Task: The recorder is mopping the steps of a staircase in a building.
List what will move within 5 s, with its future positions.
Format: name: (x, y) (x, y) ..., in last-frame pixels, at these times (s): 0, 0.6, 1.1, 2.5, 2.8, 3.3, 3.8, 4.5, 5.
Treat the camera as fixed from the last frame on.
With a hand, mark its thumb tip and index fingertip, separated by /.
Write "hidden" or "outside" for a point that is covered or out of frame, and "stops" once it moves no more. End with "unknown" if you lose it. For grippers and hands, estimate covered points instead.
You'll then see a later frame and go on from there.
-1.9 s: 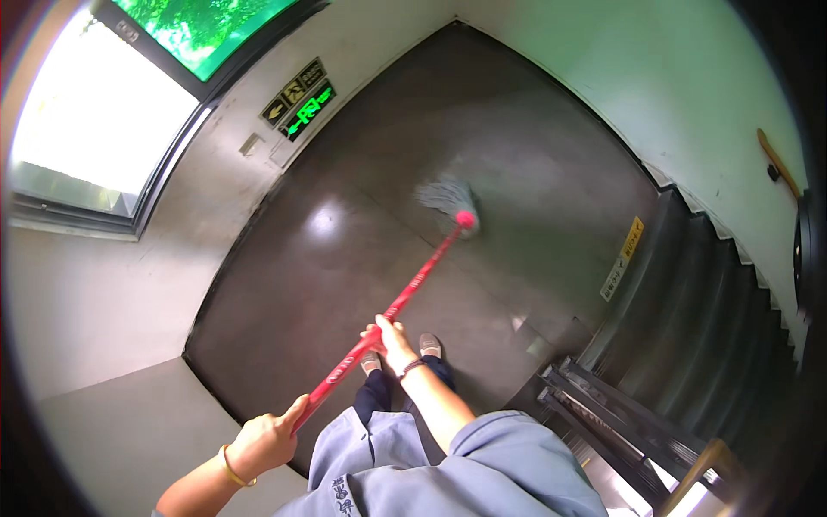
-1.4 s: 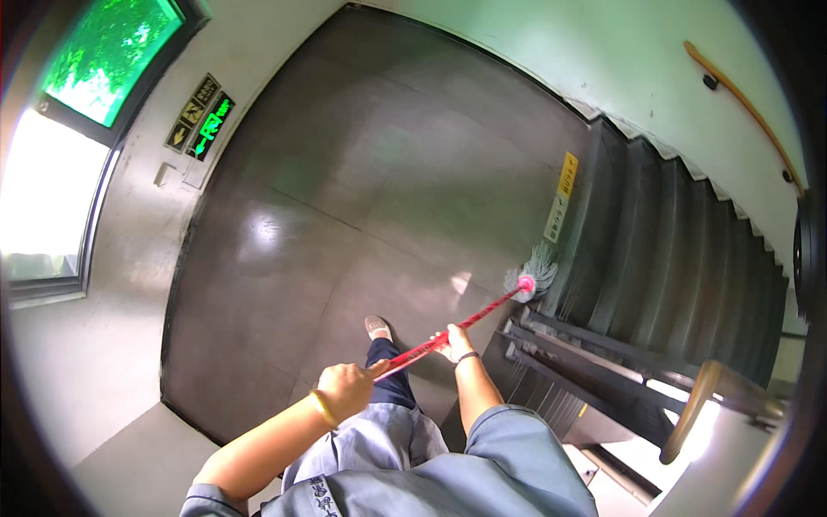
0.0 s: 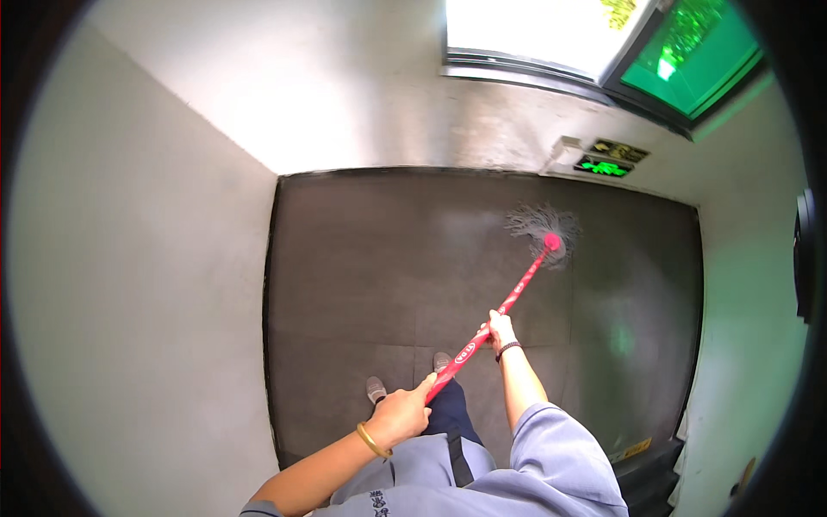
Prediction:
red-handled string mop: (516, 293) (288, 350) (275, 320) (321, 473) outside (273, 493) (309, 412) (288, 508) (291, 503)
left hand: (429, 412)/(432, 374) (241, 507)/(228, 479) (258, 456)/(244, 422) outside outside outside (299, 514)/(289, 492) outside outside
right hand: (490, 309)/(487, 317) (272, 393)/(272, 402) (281, 341)/(284, 350) (329, 488)/(334, 492) outside (301, 513)/(306, 514) (330, 413)/(334, 415) outside (293, 513)/(295, 515)

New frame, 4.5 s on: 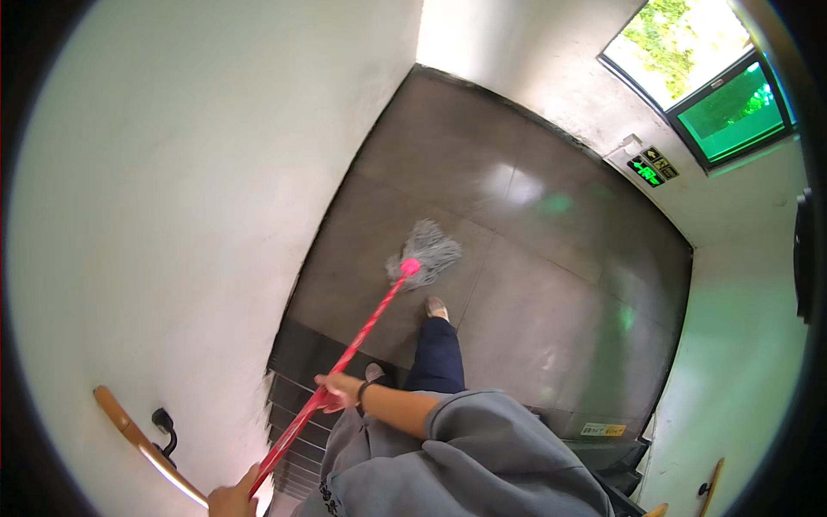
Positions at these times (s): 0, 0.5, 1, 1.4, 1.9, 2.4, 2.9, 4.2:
red-handled string mop: (363, 333) (378, 321) (495, 296) (507, 310) (571, 290) (462, 353) (316, 392) (481, 454)
left hand: (256, 503)/(252, 468) (311, 491)/(305, 454) (404, 425)/(414, 389) (423, 444)/(435, 406) (518, 360)/(534, 329) (306, 463)/(334, 438) outside (357, 516)/(365, 499)
right hand: (314, 378)/(316, 390) (344, 358)/(345, 363) (443, 327)/(443, 335) (451, 347)/(448, 352) (530, 302)/(531, 304) (395, 361)/(383, 380) (268, 425)/(268, 427) (427, 449)/(438, 430)

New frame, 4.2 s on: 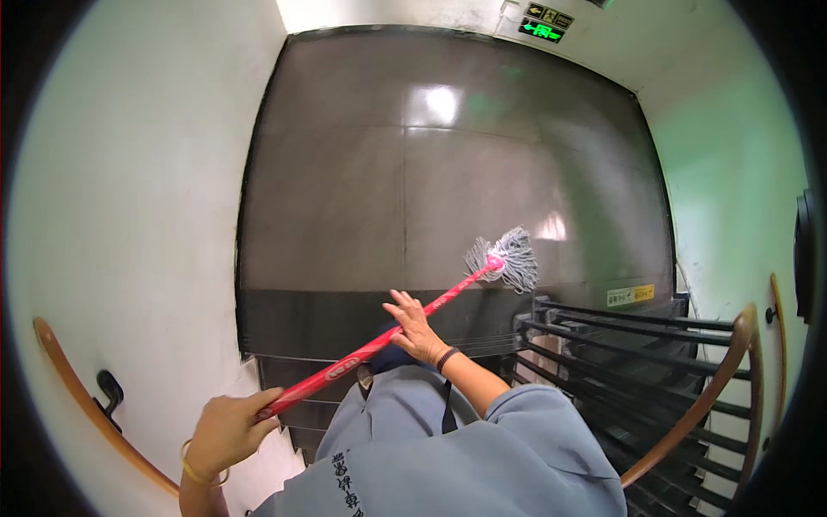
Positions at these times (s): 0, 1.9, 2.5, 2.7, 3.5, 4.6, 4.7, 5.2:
red-handled string mop: (442, 300) (229, 449) (316, 419) (409, 381) (291, 515) (434, 359) (445, 360) (347, 446)
left hand: (279, 430)/(280, 397) outside outside outside outside (369, 491)/(381, 487) (369, 492)/(381, 489) outside
right hand: (387, 337)/(387, 304) (258, 465)/(251, 462) (317, 422)/(323, 418) (394, 373)/(404, 371) (316, 465)/(315, 460) (433, 339)/(438, 334) (436, 344)/(443, 339) (332, 461)/(335, 454)

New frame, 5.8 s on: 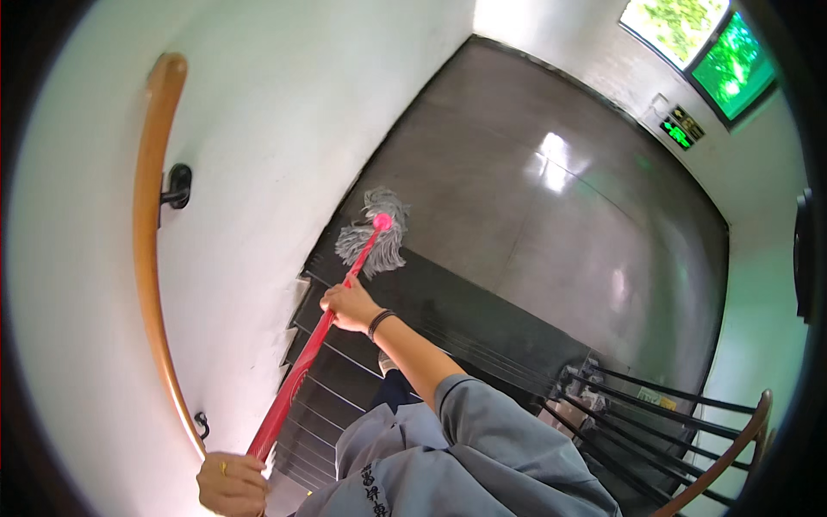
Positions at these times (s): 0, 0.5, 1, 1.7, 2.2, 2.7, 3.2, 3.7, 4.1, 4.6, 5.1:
red-handled string mop: (354, 271) (565, 288) (486, 371) (315, 260) (345, 252) (275, 296) (342, 249) (329, 282) (415, 237) (549, 350) (481, 367)
left hand: (257, 501)/(262, 504) (442, 382)/(466, 387) (268, 480)/(281, 487) (281, 469)/(285, 473) (252, 455)/(257, 460) outside (258, 431)/(269, 434) (255, 508)/(251, 501) (307, 415)/(321, 413) (390, 401)/(412, 406) outside/(214, 515)
right hand: (333, 315)/(335, 309) (512, 302)/(523, 301) (425, 378)/(439, 385) (318, 304)/(320, 300) (338, 301)/(348, 295) (283, 345)/(290, 342) (344, 290)/(353, 284) (326, 330)/(330, 326) (397, 275)/(404, 268) (493, 351)/(504, 354) (395, 379)/(411, 384)

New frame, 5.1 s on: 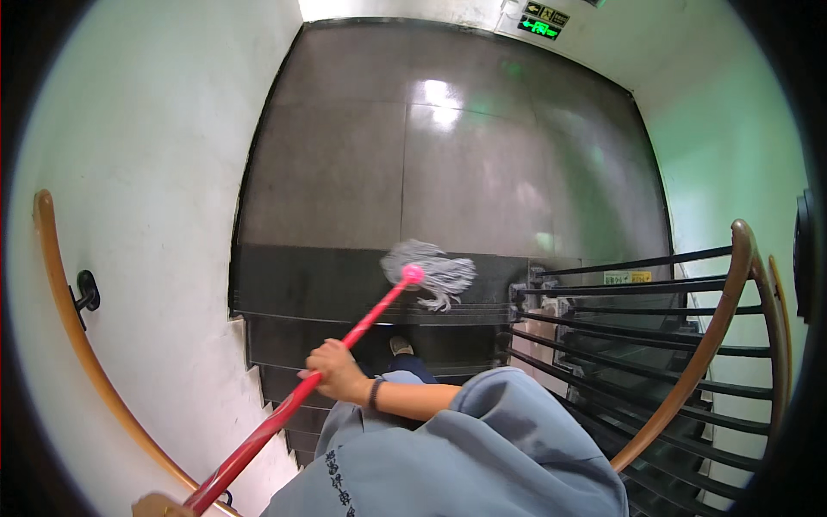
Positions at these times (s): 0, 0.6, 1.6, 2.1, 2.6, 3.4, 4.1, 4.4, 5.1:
red-handled string mop: (360, 328) (386, 367) (282, 462) (292, 467) (416, 471) (303, 477) (330, 500) (402, 500) (291, 481)
right hand: (308, 371)/(325, 370) (340, 404)/(353, 400) (273, 470)/(281, 469) (293, 461)/(299, 454) (392, 450)/(405, 449) (288, 461)/(297, 463) (316, 489)/(325, 486) (392, 464)/(401, 469) (275, 485)/(284, 486)

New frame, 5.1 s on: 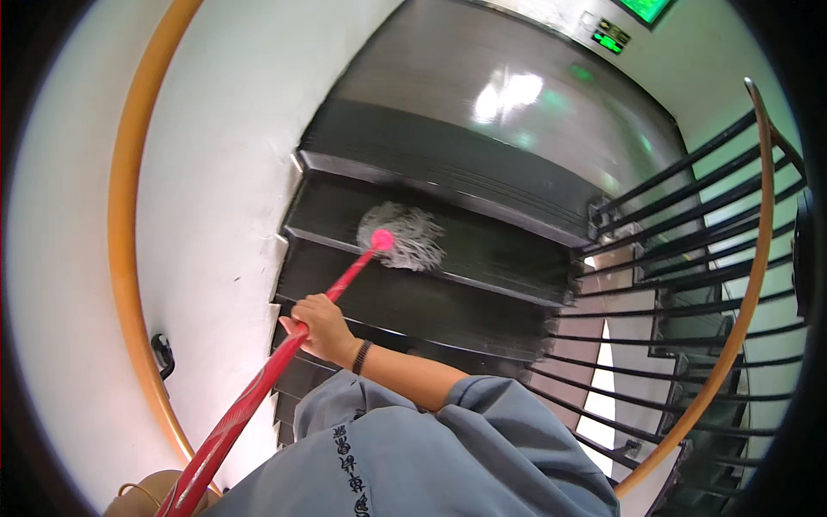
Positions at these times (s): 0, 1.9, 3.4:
red-handled string mop: (341, 286) (291, 274) (379, 315)
right hand: (286, 322)/(304, 326) (251, 340)/(261, 336) (319, 336)/(331, 341)

